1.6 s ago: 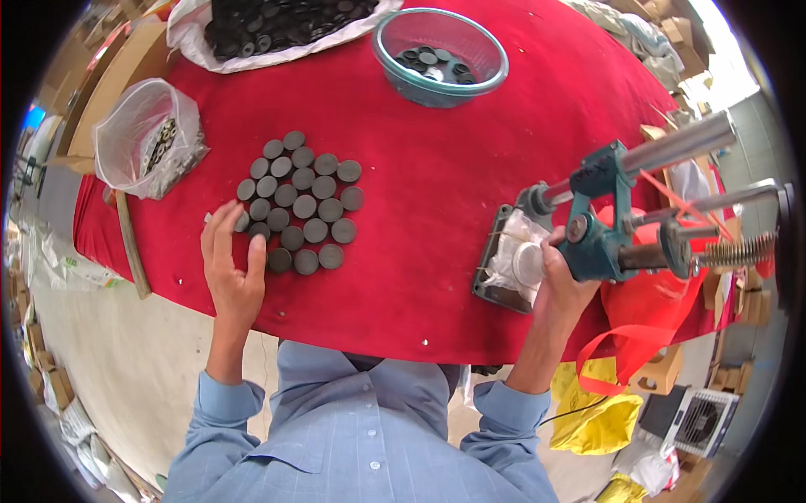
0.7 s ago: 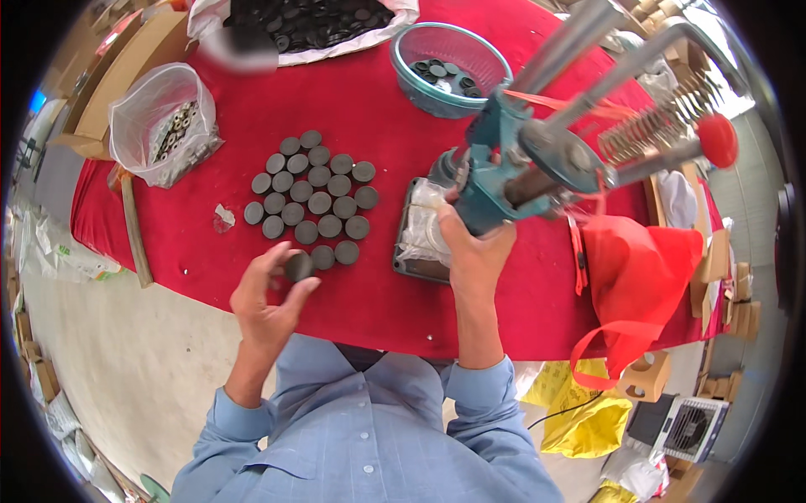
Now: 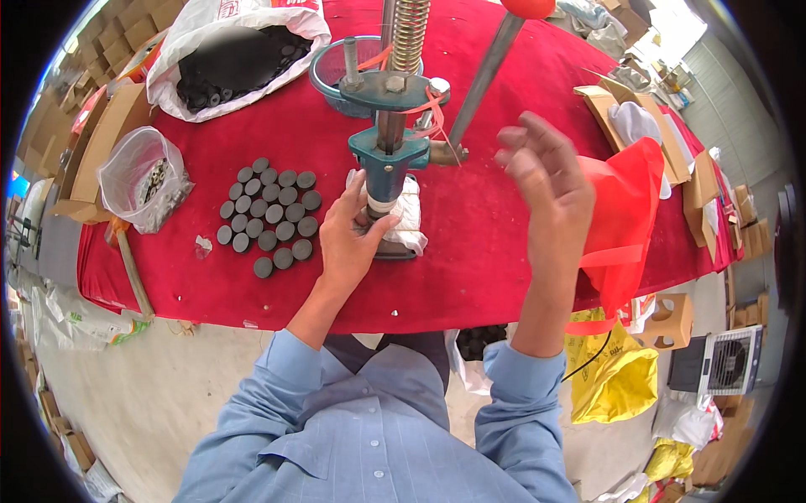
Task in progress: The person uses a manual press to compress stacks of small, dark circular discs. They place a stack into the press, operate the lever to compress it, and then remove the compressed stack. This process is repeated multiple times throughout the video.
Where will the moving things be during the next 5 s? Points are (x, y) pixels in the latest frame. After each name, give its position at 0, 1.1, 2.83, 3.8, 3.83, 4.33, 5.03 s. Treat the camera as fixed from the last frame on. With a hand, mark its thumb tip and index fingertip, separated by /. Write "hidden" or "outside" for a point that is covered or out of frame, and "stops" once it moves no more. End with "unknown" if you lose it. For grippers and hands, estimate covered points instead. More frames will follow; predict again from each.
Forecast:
metal press lever with red knob: (486, 73) (458, 235) (480, 214) (464, 229) (465, 226) (499, 141) (472, 183)
dark round disc: (369, 220) hidden (454, 224) stops
dark round disc: (302, 249) (292, 255) hidden (437, 188) stops
dark round disc: (307, 226) (307, 226) hidden hidden hidden (336, 220) hidden
dark round disc: (311, 200) (311, 200) (322, 211) hidden hidden hidden (429, 207)
left hand: (393, 221)/(360, 174) (307, 267)/(304, 245) (333, 218)/(321, 190) (321, 236)/(322, 213) (317, 240)/(320, 217) (338, 234)/(323, 190) (365, 231)/(346, 187)
right hand: (520, 153)/(522, 119) (466, 366)/(470, 338) (481, 302)/(502, 267) (444, 353)/(471, 333) (442, 351)/(470, 331) (525, 109)/(545, 66) (480, 276)/(521, 238)

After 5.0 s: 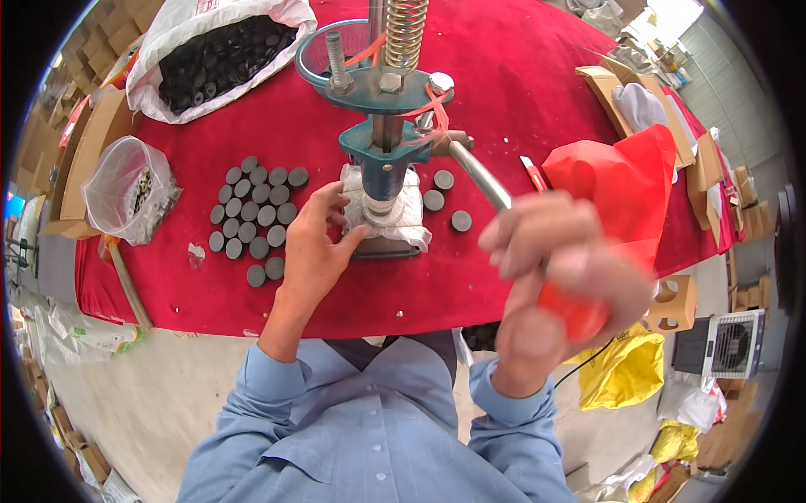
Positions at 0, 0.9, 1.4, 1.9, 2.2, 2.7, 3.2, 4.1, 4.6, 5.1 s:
metal press lever with red knob: (495, 195) (503, 58) stops
dark round disc: hidden (368, 243) (374, 276) (383, 282) (379, 283) (390, 288) (397, 286) (410, 282) hidden hidden
left hand: (364, 229)/(343, 183) (376, 251)/(358, 208) (381, 286)/(376, 260) (387, 291)/(384, 267) (387, 293)/(379, 269) (396, 305)/(397, 261) (408, 301)/(414, 260) (405, 291)/(414, 256) (425, 300)/(435, 259) (423, 302)/(426, 266)
right hand: (501, 301)/(551, 260) (508, 120)/(527, 75) (451, 186)/(450, 169) (441, 205)/(436, 181) (431, 220)/(433, 193) (409, 287)/(421, 247) (427, 290)/(426, 260) (429, 289)/(439, 263) (445, 294)/(441, 257) (446, 296)/(447, 239)

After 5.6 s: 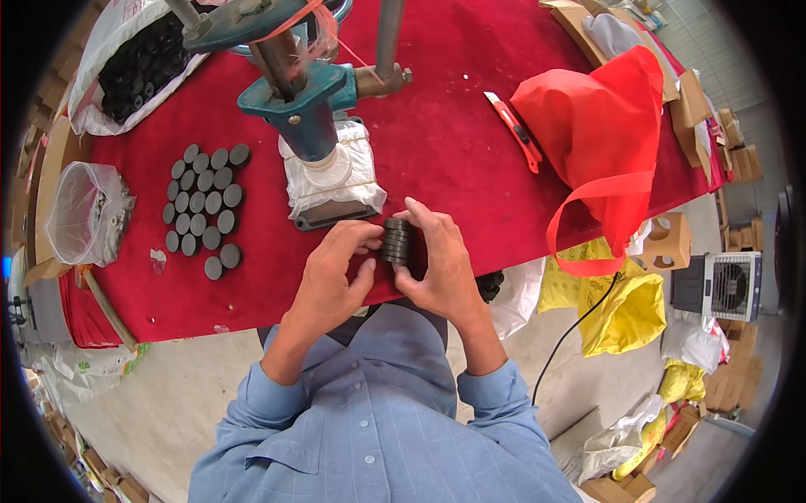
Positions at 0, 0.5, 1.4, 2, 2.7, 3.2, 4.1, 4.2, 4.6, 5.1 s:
left hand: (373, 262)/(378, 228) (335, 210)/(382, 235) (351, 285)/(344, 237) (315, 296)/(300, 242) (345, 291)/(337, 236) (344, 290)/(339, 243) (346, 288)/(339, 248) (348, 290)/(335, 240) (352, 284)/(340, 239) (343, 285)/(335, 258)
right hand: (403, 264)/(412, 197) (372, 280)/(371, 217) (389, 274)/(389, 213) (333, 282)/(322, 222) (361, 282)/(350, 229) (362, 283)/(345, 240) (359, 283)/(346, 230) (358, 284)/(347, 225) (367, 281)/(348, 230) (370, 262)/(346, 239)

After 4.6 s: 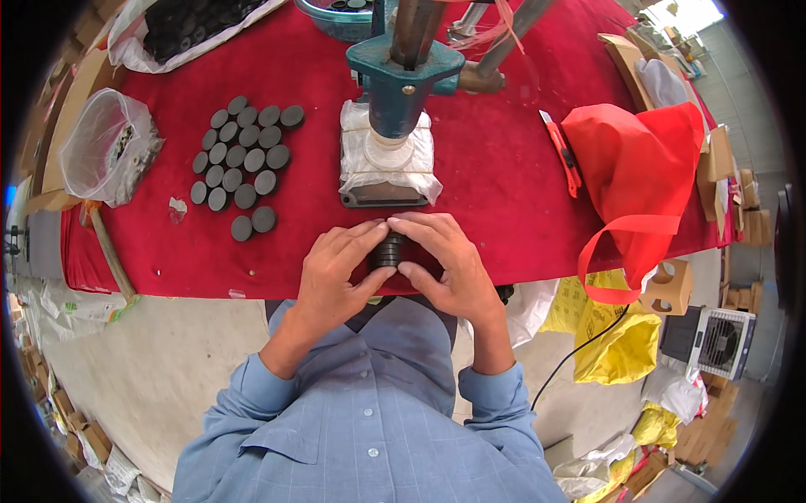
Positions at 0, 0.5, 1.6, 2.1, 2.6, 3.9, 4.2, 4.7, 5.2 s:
left hand: (385, 271)/(385, 223) (376, 270)/(376, 241) (389, 254)/(380, 239) (386, 255)/(378, 230) (343, 225)/(372, 208) (326, 220)/(367, 208) (329, 214)/(381, 208) (355, 225)/(394, 210) (382, 261)/(394, 221)
right hand: (404, 269)/(398, 215) (410, 251)/(393, 223) (402, 255)/(402, 236) (403, 250)/(404, 232) (416, 243)/(421, 218) (434, 239)/(412, 219) (358, 286)/(378, 234) (374, 267)/(392, 226) (401, 258)/(407, 223)

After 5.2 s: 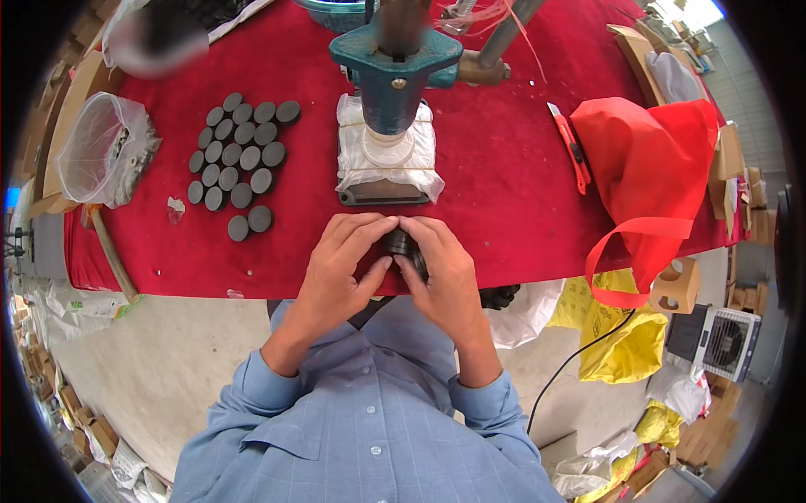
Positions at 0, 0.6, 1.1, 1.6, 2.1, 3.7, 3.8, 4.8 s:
metal press lever with red knob: (521, 13) (521, 13) (521, 13) (521, 13) (521, 13) (518, 184) (513, 184) (603, 52)
dark round disc: (238, 228) (238, 228) (238, 228) (239, 229) (281, 219) (377, 157) (377, 157) (326, 220)
left hand: (382, 261)/(393, 220) (393, 262)/(400, 233) (344, 264)/(351, 250) (260, 242)/(243, 223) (304, 218)/(271, 195) (394, 161)/(362, 113) (392, 163)/(362, 114) (327, 240)/(323, 186)
right hand: (401, 258)/(407, 222) (414, 257)/(426, 222) (491, 318)/(497, 297) (506, 305)/(509, 289) (463, 301)/(467, 268) (495, 347)/(521, 356) (489, 344)/(513, 355) unknown

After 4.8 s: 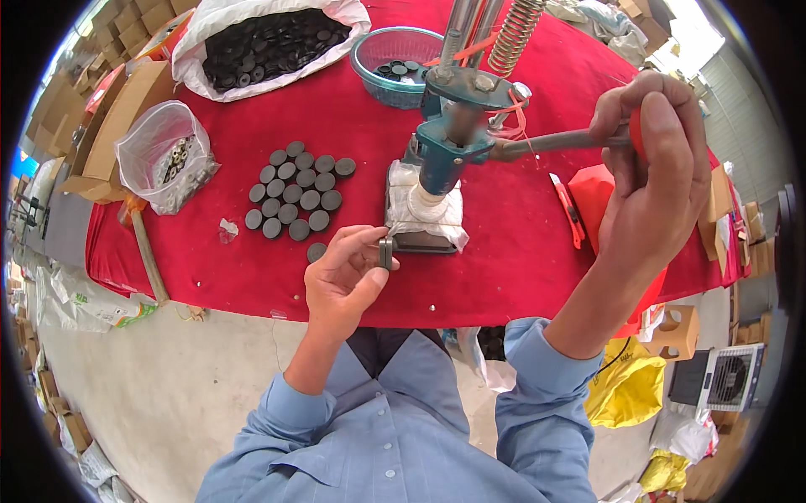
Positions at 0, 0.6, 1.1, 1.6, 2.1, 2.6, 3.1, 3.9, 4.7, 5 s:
metal press lever with red knob: (579, 140) (576, 139) (578, 138) (579, 138) (577, 137) (573, 130) (560, 130) (547, 217) (535, 230) (516, 235)
dark round disc: (385, 253) (383, 246) (380, 249) (386, 264) (360, 259) (337, 255) hidden hidden hidden hidden
dark round disc: (316, 253) (316, 253) (316, 253) (316, 253) (318, 255) (365, 233) (422, 207) stops
left hand: (378, 272)/(381, 228) (361, 249)/(378, 236) (355, 245)/(379, 243) (380, 273)/(386, 239) (334, 277)/(318, 257) (374, 242)/(348, 218) (433, 212)/(396, 177) (431, 211)/(397, 175) (433, 210)/(400, 171) (419, 220)/(393, 175)
right hand: (657, 103)/(626, 81) (665, 101)/(635, 80) (669, 102)/(637, 77) (672, 103)/(637, 74) (671, 105)/(636, 73) (660, 99)/(628, 77) (649, 106)/(620, 80) (557, 315)/(588, 266) (528, 337)/(558, 301) (495, 348)/(521, 328)

